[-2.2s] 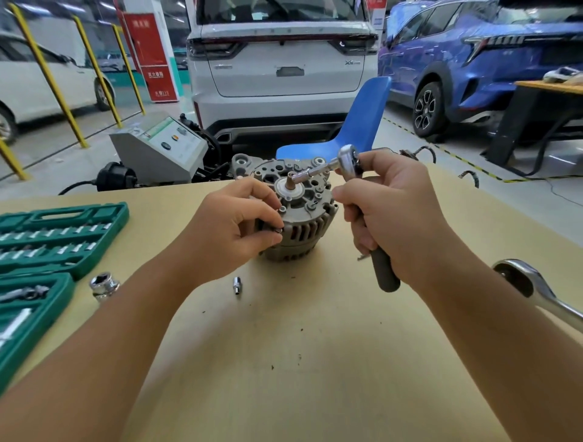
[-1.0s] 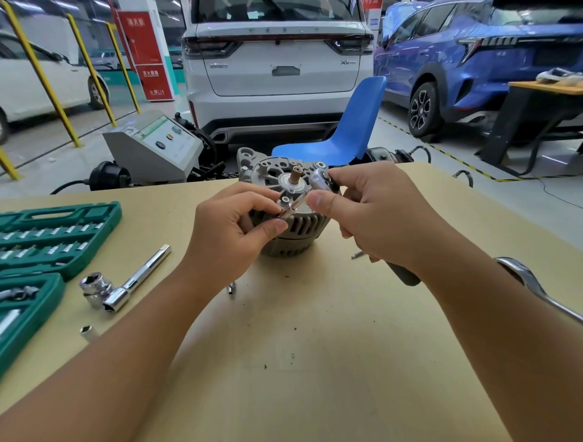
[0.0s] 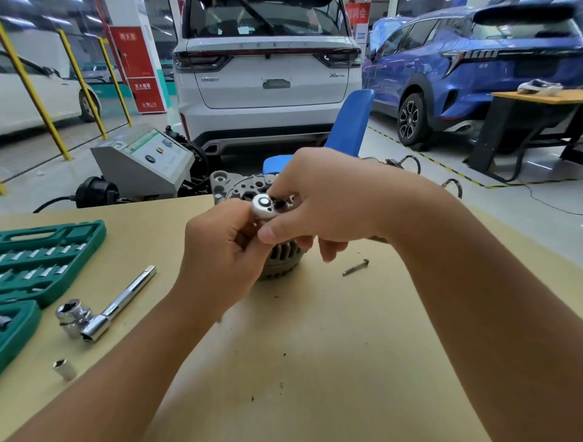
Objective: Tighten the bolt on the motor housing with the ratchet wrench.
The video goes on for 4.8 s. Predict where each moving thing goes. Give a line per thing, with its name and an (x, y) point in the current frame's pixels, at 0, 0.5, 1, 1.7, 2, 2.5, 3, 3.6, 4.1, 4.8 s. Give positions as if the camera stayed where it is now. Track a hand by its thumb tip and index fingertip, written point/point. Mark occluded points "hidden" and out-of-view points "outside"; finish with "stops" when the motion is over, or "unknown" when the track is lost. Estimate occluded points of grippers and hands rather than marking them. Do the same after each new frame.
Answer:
ratchet wrench with dark green handle: (273, 207) (274, 199) (281, 205) (281, 199) (330, 247) (339, 248) (278, 202) (281, 199) (280, 199) (317, 258)
left hand: (279, 218)/(271, 227) (274, 221)/(273, 221) (277, 219)/(283, 228) (275, 222)/(278, 223) (280, 211)/(278, 229) (274, 218)/(276, 233) (277, 220)/(273, 236) (278, 220)/(280, 228) (278, 218)/(282, 225) (276, 218)/(273, 241)
right hand: (267, 228)/(290, 226) (304, 189)/(287, 194) (301, 208)/(296, 217) (297, 204)/(274, 201) (279, 216)/(298, 211) (290, 213)/(308, 212) (292, 207)/(284, 205) (301, 200)/(303, 195) (286, 208)/(284, 193) (270, 212)/(241, 175)

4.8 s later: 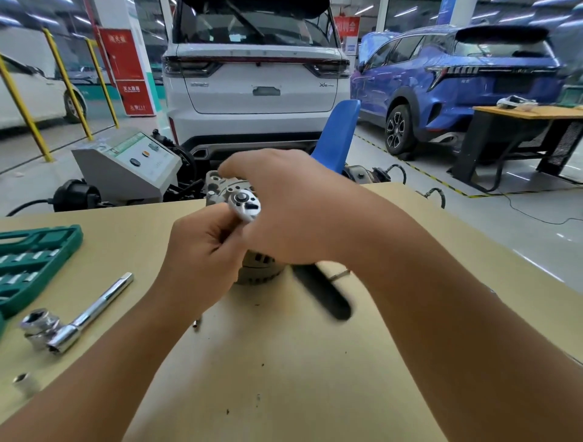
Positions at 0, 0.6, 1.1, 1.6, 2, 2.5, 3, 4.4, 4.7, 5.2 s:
ratchet wrench with dark green handle: (296, 266) (263, 194) (249, 216) (271, 219) (337, 286) (343, 280) hidden (364, 260) (282, 232) (275, 238)
gray metal motor housing (alternator): (251, 233) (251, 233) (233, 235) (225, 225) (213, 231) (210, 236) (219, 237) (226, 234) stops
left hand: (255, 226)/(252, 249) (263, 224)/(257, 226) (257, 277)/(221, 189) (275, 271)/(230, 194) (258, 286)/(224, 195) (248, 287)/(222, 196) (245, 284)/(224, 194) (257, 279)/(225, 192) stops
right hand: (248, 220)/(220, 182) (267, 205)/(233, 183) (225, 212)/(237, 222) (247, 237)/(274, 231) (256, 238)/(273, 241) (253, 239)/(277, 244) (242, 253)/(262, 243) (275, 244)/(291, 237) (270, 251)/(280, 246) (269, 258)/(270, 243)

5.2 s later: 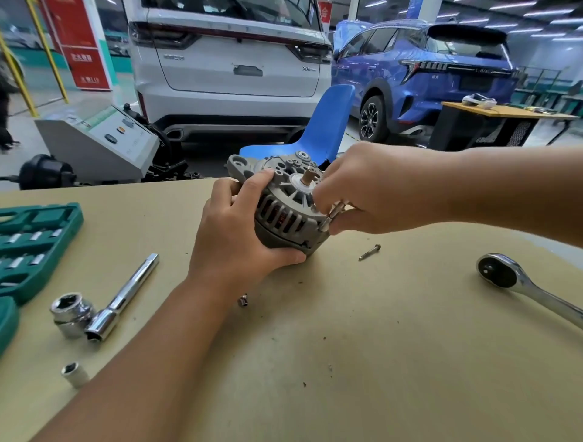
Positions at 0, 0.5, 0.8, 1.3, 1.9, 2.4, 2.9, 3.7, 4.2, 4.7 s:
ratchet wrench with dark green handle: (335, 211) (331, 220) (424, 238) (427, 239) (443, 231) (424, 239) (424, 247) (434, 233) (434, 233) (339, 204)
right hand: (329, 231)/(329, 217) (332, 230)/(332, 221) (322, 220)/(336, 219) (323, 218)/(334, 214) (321, 225)/(336, 218) (323, 223)/(339, 219) (322, 225)/(339, 220) (315, 220)/(330, 216) (316, 217)/(331, 216) (318, 224)/(329, 220)

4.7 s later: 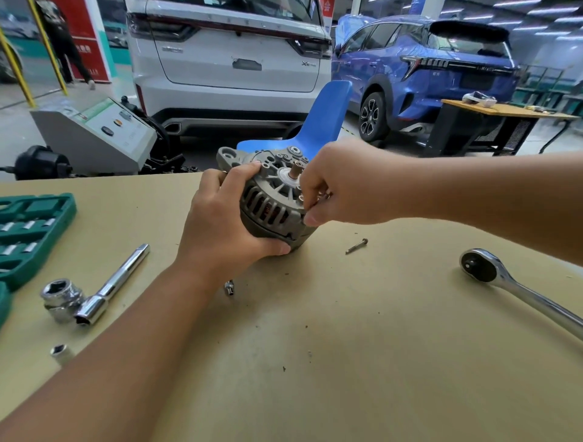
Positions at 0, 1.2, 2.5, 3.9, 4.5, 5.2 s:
ratchet wrench with dark green handle: (323, 198) (408, 224) (316, 209) (431, 229) (438, 241) (384, 216)
gray metal motor housing (alternator): (277, 198) (277, 198) (278, 200) (281, 200) (286, 199) (308, 195)
long thin bolt: (356, 246) (356, 246) (356, 246) (356, 246) (356, 245) (366, 217)
left hand: (288, 250)/(259, 163) (287, 250)/(256, 164) (287, 251)/(256, 166) (287, 220)/(254, 165) (251, 206)/(239, 164) (282, 221)/(294, 190)
right hand: (303, 217)/(313, 213) (302, 216)/(307, 210) (311, 225)/(311, 216) (386, 163)/(382, 162) (354, 243)/(360, 245) (360, 214)/(365, 220)

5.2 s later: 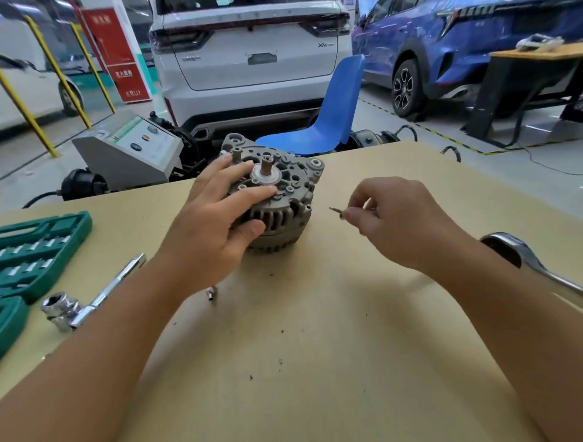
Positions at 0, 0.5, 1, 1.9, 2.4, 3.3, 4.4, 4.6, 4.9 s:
ratchet wrench with dark green handle: (371, 206) (358, 207) (348, 214) (405, 209) (356, 200) (348, 221) (339, 221) (341, 221) (348, 216)
gray metal motor housing (alternator): (270, 193) (260, 192) (257, 183) (280, 189) (272, 192) stops
long thin bolt: (338, 211) (302, 211) hidden hidden (235, 189) hidden hidden hidden (281, 213)
left hand: (256, 222)/(268, 188) (274, 209)/(259, 199) (301, 218)/(295, 219) (260, 188)/(264, 173) (234, 191)/(236, 178) (273, 205)/(270, 205) (281, 203)/(284, 198) (269, 203)/(275, 195) (256, 199)/(268, 193)
right hand: (344, 206)/(350, 213) (314, 198)/(324, 201) (301, 203)/(311, 208) (409, 144)/(383, 150) (343, 199)/(339, 191) (330, 230)/(336, 216) (316, 222)/(329, 224) (318, 220)/(330, 224) (321, 215)/(334, 221)

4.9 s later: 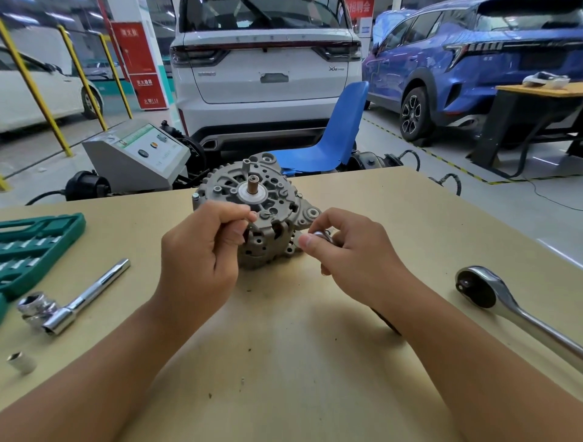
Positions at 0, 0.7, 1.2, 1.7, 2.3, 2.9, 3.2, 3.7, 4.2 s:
ratchet wrench with dark green handle: (326, 239) (327, 239) (375, 292) (372, 292) stops
left hand: (234, 216)/(246, 211) (260, 219)/(262, 217) (246, 220)/(250, 215) (235, 210)/(245, 208) (240, 210)/(250, 204) (244, 211)/(253, 208) (246, 213)/(254, 210) (256, 231)/(260, 228) (260, 244)/(256, 234)
right hand: (300, 236)/(312, 242) (302, 232)/(312, 240) (328, 226)/(327, 225) (324, 222)/(327, 232) stops

